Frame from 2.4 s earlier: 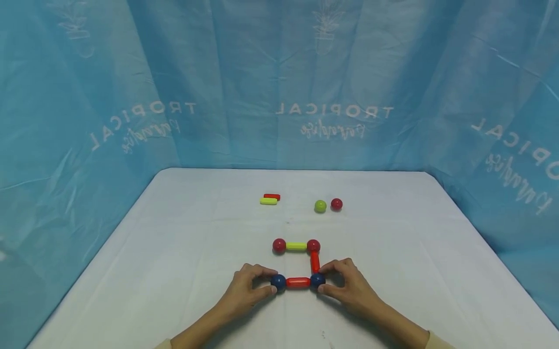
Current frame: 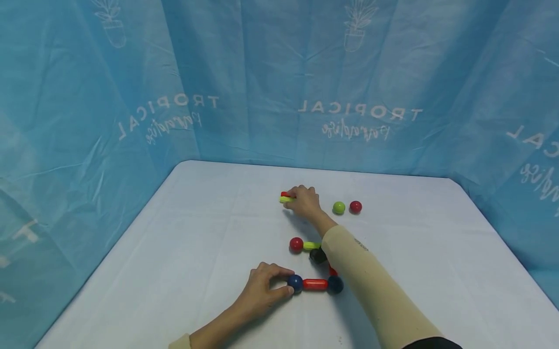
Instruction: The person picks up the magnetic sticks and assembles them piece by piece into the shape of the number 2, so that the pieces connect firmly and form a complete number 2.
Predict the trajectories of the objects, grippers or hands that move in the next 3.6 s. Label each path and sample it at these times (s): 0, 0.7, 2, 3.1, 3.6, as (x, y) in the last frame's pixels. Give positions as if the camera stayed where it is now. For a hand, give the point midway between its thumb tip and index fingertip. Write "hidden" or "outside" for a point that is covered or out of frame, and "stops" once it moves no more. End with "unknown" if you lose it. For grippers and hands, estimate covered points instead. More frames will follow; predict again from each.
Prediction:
magnetic stick and ball assembly: (315, 284) (315, 284) (316, 285) (325, 270) (326, 271)
left hand: (288, 280) (288, 281) (288, 280) (298, 265) (284, 215)
right hand: (281, 200) (286, 204) (309, 212) (337, 269) (338, 268)

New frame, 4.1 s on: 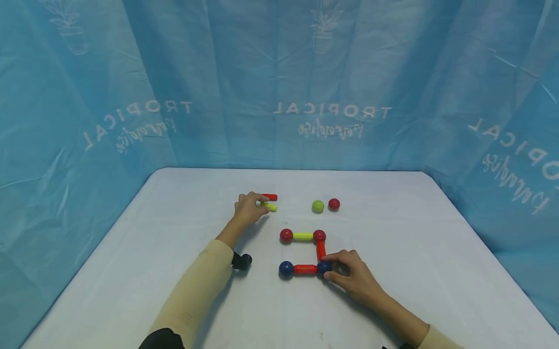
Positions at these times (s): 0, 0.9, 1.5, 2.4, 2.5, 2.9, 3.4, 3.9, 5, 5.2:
yellow-green magnetic stick: (269, 207) (269, 206) (264, 232) (270, 278) (271, 279) (271, 280) (270, 283) (279, 288) (286, 290) (286, 291)
left hand: (263, 205) (262, 207) (257, 234) (264, 278) (265, 279) (265, 280) (262, 283) (271, 288) (278, 291) (278, 292)

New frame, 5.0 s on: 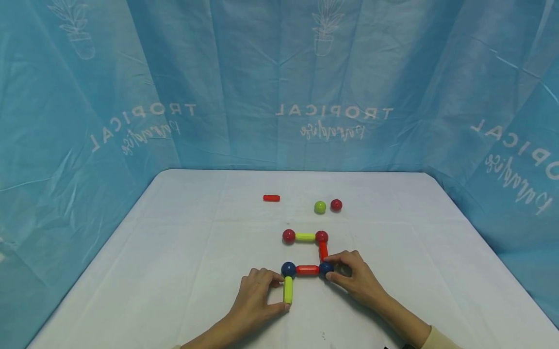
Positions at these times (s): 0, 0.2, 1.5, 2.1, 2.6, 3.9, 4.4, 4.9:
red magnetic ball: (336, 206) (336, 206) (336, 206) (336, 206) (336, 206) (339, 208) (343, 254) (315, 297)
left hand: (281, 291) (280, 291) (285, 266) stops
right hand: (318, 267) (318, 268) (318, 268) (326, 251) (333, 211) (332, 209) (335, 253) (308, 296)

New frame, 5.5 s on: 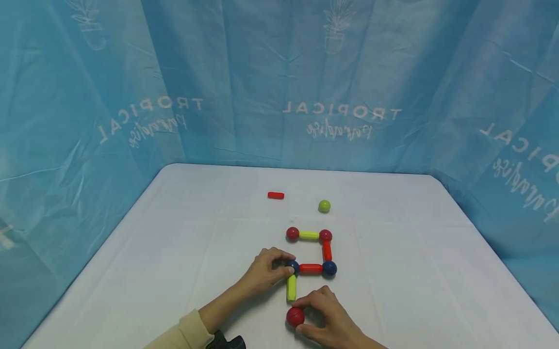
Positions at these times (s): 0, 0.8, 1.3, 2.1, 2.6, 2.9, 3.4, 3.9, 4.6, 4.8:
magnetic stick and ball assembly: (311, 269) (311, 268) (311, 269) (310, 269) (310, 269) (309, 264) (306, 259) stops
red magnetic ball: (295, 316) (292, 310) (290, 311) (290, 311) (290, 311) (293, 312) (289, 304) stops
right hand: (288, 313) (284, 307) (295, 301) (311, 228) (289, 200) (282, 193) (279, 182) (265, 178) (274, 196) (276, 198)

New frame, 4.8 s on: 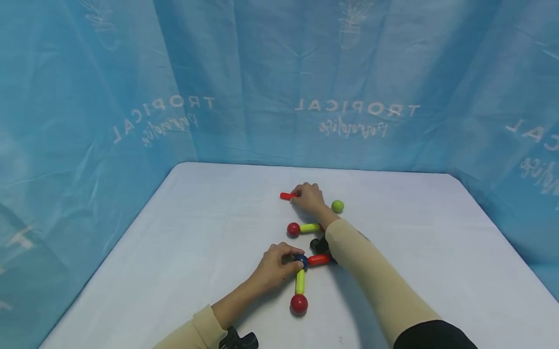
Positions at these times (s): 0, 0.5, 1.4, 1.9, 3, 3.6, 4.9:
red magnetic stick: (288, 196) (296, 199) (320, 221) (332, 285) (325, 306) stops
right hand: (287, 198) (293, 200) (318, 224) (328, 285) (323, 291) (333, 216) (332, 205)

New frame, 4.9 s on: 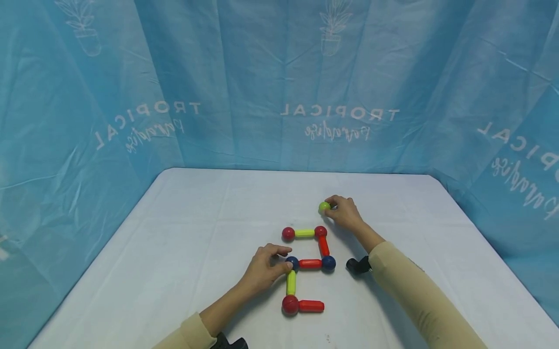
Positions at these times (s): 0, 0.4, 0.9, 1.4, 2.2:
green magnetic ball: (324, 207) (325, 208) (325, 208) (333, 218) (343, 284)
left hand: (286, 257) (287, 284) (289, 301) (285, 299) (286, 291)
right hand: (319, 207) (319, 208) (319, 208) (327, 218) (336, 283)

